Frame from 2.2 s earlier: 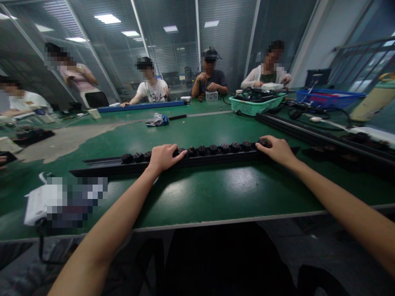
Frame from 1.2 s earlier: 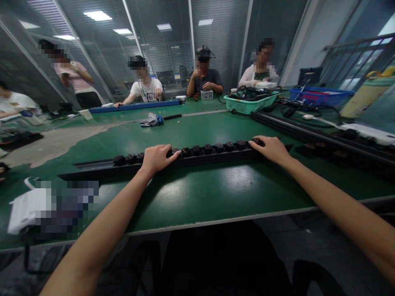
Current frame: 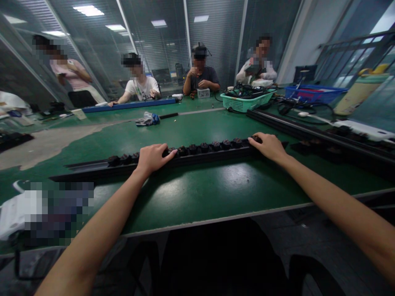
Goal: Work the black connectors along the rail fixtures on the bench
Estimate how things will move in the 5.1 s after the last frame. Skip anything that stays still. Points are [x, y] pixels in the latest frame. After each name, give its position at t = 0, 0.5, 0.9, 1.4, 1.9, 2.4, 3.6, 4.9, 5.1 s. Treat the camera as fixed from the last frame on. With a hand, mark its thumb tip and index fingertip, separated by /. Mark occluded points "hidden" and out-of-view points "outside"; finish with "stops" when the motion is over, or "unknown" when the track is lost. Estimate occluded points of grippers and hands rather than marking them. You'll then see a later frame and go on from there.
black round connector: [256, 139] [257, 139] [258, 139] [259, 138] [261, 139] [261, 138] [264, 138] [267, 136] [268, 137]
right hand: [249, 139]/[251, 140] [250, 139]/[252, 138] [250, 139]/[253, 138] [252, 139]/[254, 138] [253, 139]/[255, 139] [254, 138]/[257, 139] [256, 138]/[260, 138] [259, 138]/[264, 138] [260, 138]/[265, 138]

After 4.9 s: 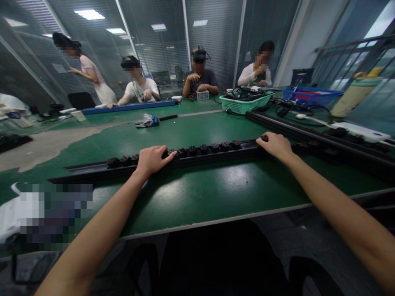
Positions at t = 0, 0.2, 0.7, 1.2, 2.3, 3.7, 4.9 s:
black round connector: [265, 138] [266, 139] [267, 138] [269, 137] [271, 137] [275, 137] [281, 136]
right hand: [257, 139]/[262, 140] [259, 139]/[263, 140] [260, 139]/[264, 139] [262, 139]/[267, 139] [264, 139]/[269, 138] [267, 138]/[273, 138] [273, 136]/[281, 137]

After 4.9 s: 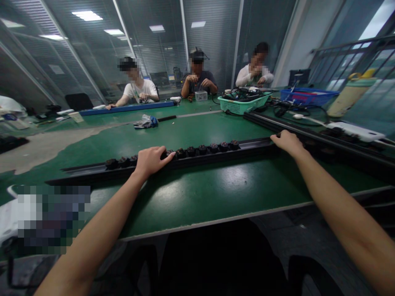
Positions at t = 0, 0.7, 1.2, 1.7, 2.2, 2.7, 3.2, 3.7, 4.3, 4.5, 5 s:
black round connector: [278, 136] [286, 133] [289, 136] [294, 141] stops
right hand: [271, 136]/[278, 137] [280, 135]/[289, 131] [288, 139]/[288, 136] [241, 146]/[235, 138] [229, 145]/[233, 145] [229, 145]/[236, 143] [229, 145]/[236, 143] [230, 145]/[236, 143] [231, 145]/[238, 142] stops

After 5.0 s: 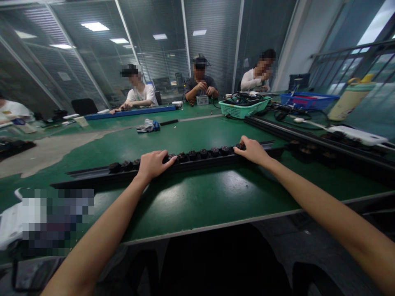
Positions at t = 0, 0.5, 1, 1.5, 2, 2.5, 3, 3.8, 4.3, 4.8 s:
black round connector: [241, 147] [242, 147] [243, 147] [244, 146] [245, 145] [246, 144] [247, 144] [249, 144] stops
right hand: [234, 148]/[241, 147] [235, 148]/[242, 147] [236, 148]/[243, 147] [236, 147]/[243, 147] [238, 146]/[245, 146] [240, 146]/[245, 146] [241, 146]/[245, 146] [243, 146]/[248, 146] stops

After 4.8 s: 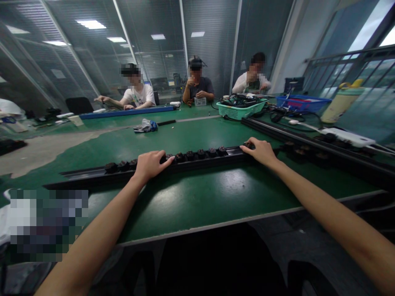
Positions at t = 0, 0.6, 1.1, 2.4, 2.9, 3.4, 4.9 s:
black round connector: [249, 146] [249, 145] [251, 145] [253, 145] [254, 144] [255, 145] [257, 144]
right hand: [241, 146]/[246, 147] [241, 147]/[249, 147] [243, 147]/[250, 147] [245, 146]/[251, 147] [246, 146]/[252, 146] [248, 145]/[253, 147] [251, 144]/[255, 146]

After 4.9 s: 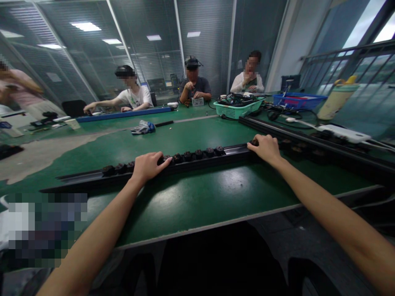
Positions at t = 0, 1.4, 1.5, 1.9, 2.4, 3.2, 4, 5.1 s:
black round connector: [254, 143] [259, 142] [260, 142] [262, 141] [266, 141] [275, 139] [275, 138] hidden
right hand: [249, 144]/[253, 145] [253, 143]/[258, 144] [254, 143]/[259, 144] [256, 143]/[260, 143] [259, 142]/[265, 142] [268, 141]/[274, 139] [273, 141]/[272, 137] [271, 132]/[273, 133]

